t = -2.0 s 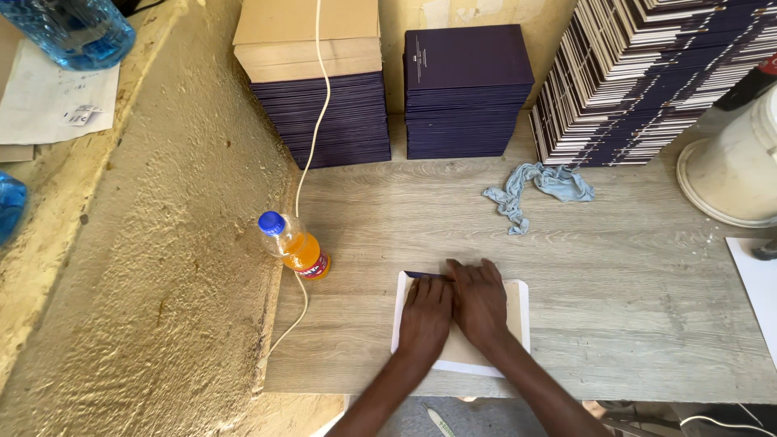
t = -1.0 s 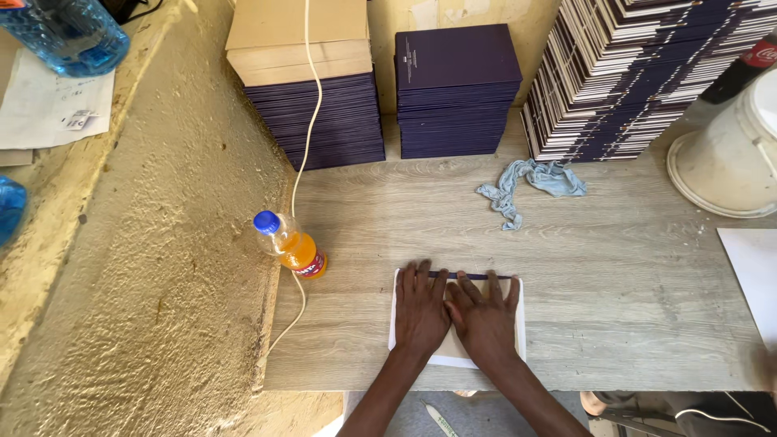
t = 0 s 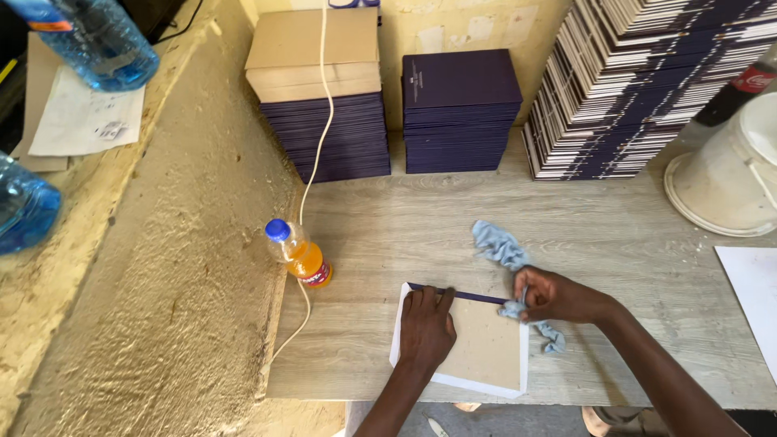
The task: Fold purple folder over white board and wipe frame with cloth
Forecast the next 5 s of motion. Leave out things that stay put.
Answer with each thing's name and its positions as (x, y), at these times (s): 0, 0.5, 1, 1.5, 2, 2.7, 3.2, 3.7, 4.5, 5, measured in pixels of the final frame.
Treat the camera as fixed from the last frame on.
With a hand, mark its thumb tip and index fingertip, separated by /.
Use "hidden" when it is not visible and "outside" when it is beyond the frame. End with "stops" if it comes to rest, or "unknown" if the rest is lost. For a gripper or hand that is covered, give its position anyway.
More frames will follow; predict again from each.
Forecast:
grey board with purple cover paper: (463, 339) (462, 338) (462, 339) (460, 338) (461, 338) (462, 341) (462, 342) (457, 374) (462, 363) (459, 330)
light blue cloth: (510, 261) (501, 231) (509, 247) (483, 222) (481, 228) (483, 244) (455, 225) (465, 253) (497, 221) (497, 221)
left hand: (444, 320)/(452, 296) (443, 318)/(452, 295) (449, 318)/(467, 305) (452, 314)/(464, 307) (451, 313)/(462, 306) (444, 312)/(452, 298) (446, 322)/(449, 313) (429, 409)/(443, 393) (429, 352)/(430, 346) (422, 307)/(419, 293)
right hand: (521, 326)/(520, 308) (479, 292)/(476, 292) (521, 287)/(523, 289) (496, 289)/(488, 288) (500, 289)/(499, 291) (499, 322)/(505, 325) (451, 289)/(447, 296) (467, 320)/(453, 320) (504, 332)/(501, 328) (477, 312)/(488, 296)

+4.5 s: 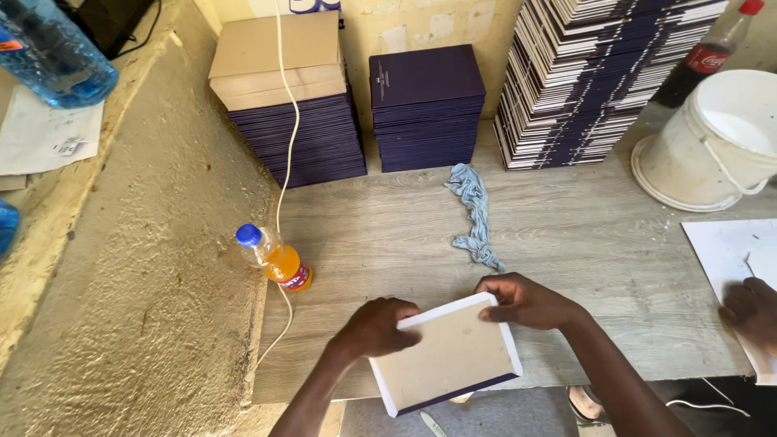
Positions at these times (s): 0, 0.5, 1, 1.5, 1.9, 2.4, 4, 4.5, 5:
grey board with purple cover paper: (443, 354) (442, 323) (442, 326) (441, 326) (444, 327) (445, 326) (407, 398) (426, 370) (432, 371)
light blue cloth: (475, 216) (475, 216) (475, 216) (475, 216) (475, 216) (457, 238) (408, 215) stops
left hand: (411, 346)/(413, 340) (406, 303)/(402, 290) (424, 312)/(425, 295) (426, 313)/(426, 293) (428, 319)/(431, 290) (429, 316)/(431, 291) (385, 408)/(377, 401) (397, 357)/(397, 342) (382, 337)/(391, 336)
right hand: (482, 321)/(480, 318) (459, 305)/(469, 288) (434, 313)/(430, 300) (440, 321)/(433, 309) (455, 305)/(472, 311) (490, 298)/(486, 303) (429, 357)/(431, 363) (458, 317)/(451, 312) (455, 313)/(454, 307)

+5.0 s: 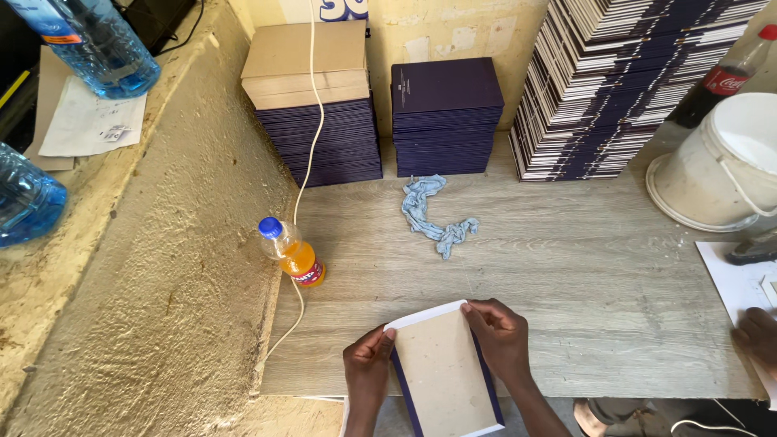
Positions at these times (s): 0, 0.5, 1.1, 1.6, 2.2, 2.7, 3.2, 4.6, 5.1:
grey board with purple cover paper: (442, 373) (447, 379) (446, 367) (447, 368) (443, 349) (443, 356) (433, 365) (450, 382) (441, 375)
left hand: (394, 336)/(403, 335) (398, 337)/(402, 350) (394, 336)/(394, 320) (400, 330)/(416, 331) (408, 294)/(411, 292) (419, 317)/(425, 284) (425, 325)/(425, 302) (427, 404)/(401, 380) (400, 338)/(406, 359)
right hand: (467, 317)/(466, 311) (475, 320)/(472, 328) (482, 314)/(479, 321) (490, 327)/(494, 339) (465, 295)/(464, 291) (446, 320)/(455, 308) (432, 289)/(429, 285) (459, 333)/(461, 338) (476, 317)/(460, 317)

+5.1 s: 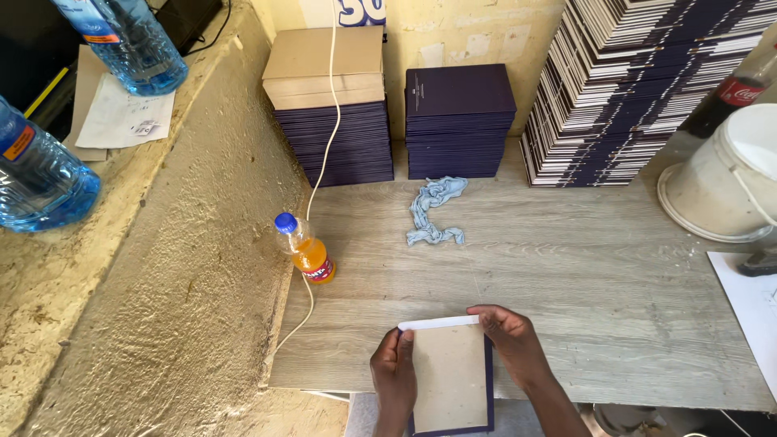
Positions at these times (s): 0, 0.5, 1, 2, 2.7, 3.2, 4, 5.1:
grey board with purple cover paper: (448, 376) (451, 378) (446, 373) (463, 366) (454, 378) (437, 357) (433, 361) hidden
light blue cloth: (426, 209) (426, 209) (426, 209) (426, 209) (426, 209) (426, 209) (446, 260) (405, 234)
left hand: (408, 338)/(413, 359) (405, 343)/(402, 333) (402, 337)/(399, 329) (409, 333)/(418, 326) (415, 325)/(424, 325) (417, 317)/(419, 294) (428, 330)/(429, 309) (416, 348)/(421, 334)
right hand: (484, 320)/(468, 319) (481, 327)/(478, 322) (487, 325)/(476, 325) (499, 317)/(502, 329) (483, 327)/(478, 324) (445, 321)/(455, 312) (476, 336)/(470, 336) unknown

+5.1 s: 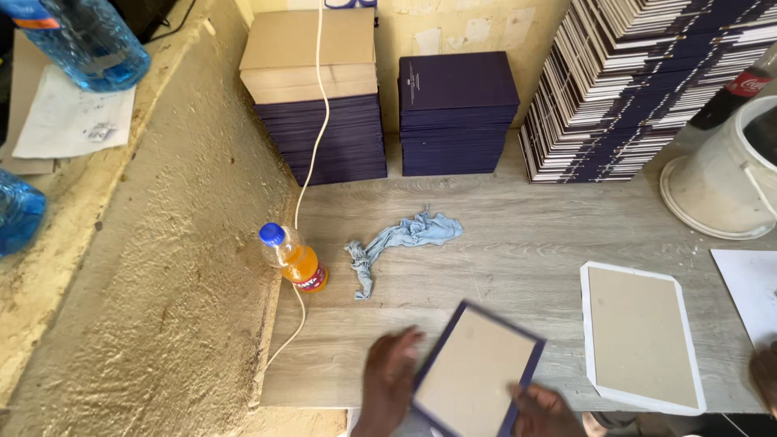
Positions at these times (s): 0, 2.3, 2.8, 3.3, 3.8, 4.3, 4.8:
grey board with purple cover paper: (639, 336) (581, 398) (449, 339) (445, 332) stops
left hand: (415, 360)/(420, 344) (502, 384)/(470, 330) (402, 326)/(392, 298) (415, 317)/(415, 296) (431, 315)/(426, 294) (430, 318)/(428, 291) (437, 315)/(438, 292)

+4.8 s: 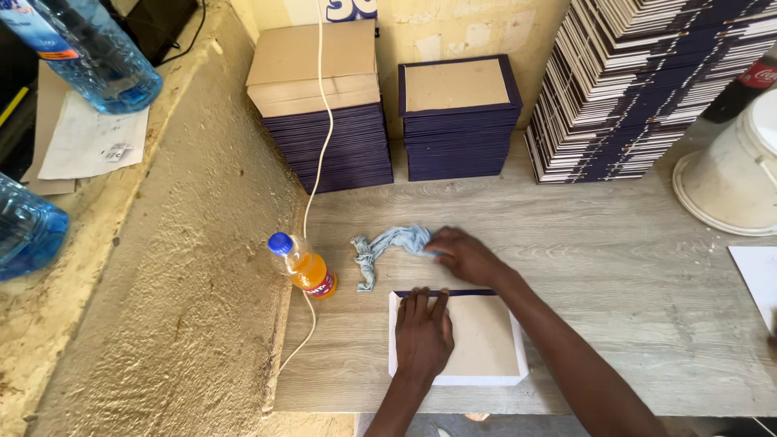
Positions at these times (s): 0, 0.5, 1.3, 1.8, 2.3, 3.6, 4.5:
light blue cloth: (396, 242) (418, 266) (368, 263) (419, 273) (423, 248) (423, 248) (455, 274)
grey board with purple cover paper: (456, 337) (458, 338) (453, 339) (440, 385) (477, 392) (451, 368) (451, 370)
left hand: (444, 319)/(446, 297) (436, 324)/(436, 297) (464, 365)/(460, 362) (453, 431)/(439, 422) (445, 384)/(441, 367) (437, 358)/(439, 326) (431, 355)/(436, 328)
right hand: (439, 268)/(427, 260) (465, 300)/(462, 306) (398, 274)/(397, 271) (470, 312)/(470, 303) (488, 358)/(489, 356) (448, 362)/(447, 340) (494, 337)/(505, 338)

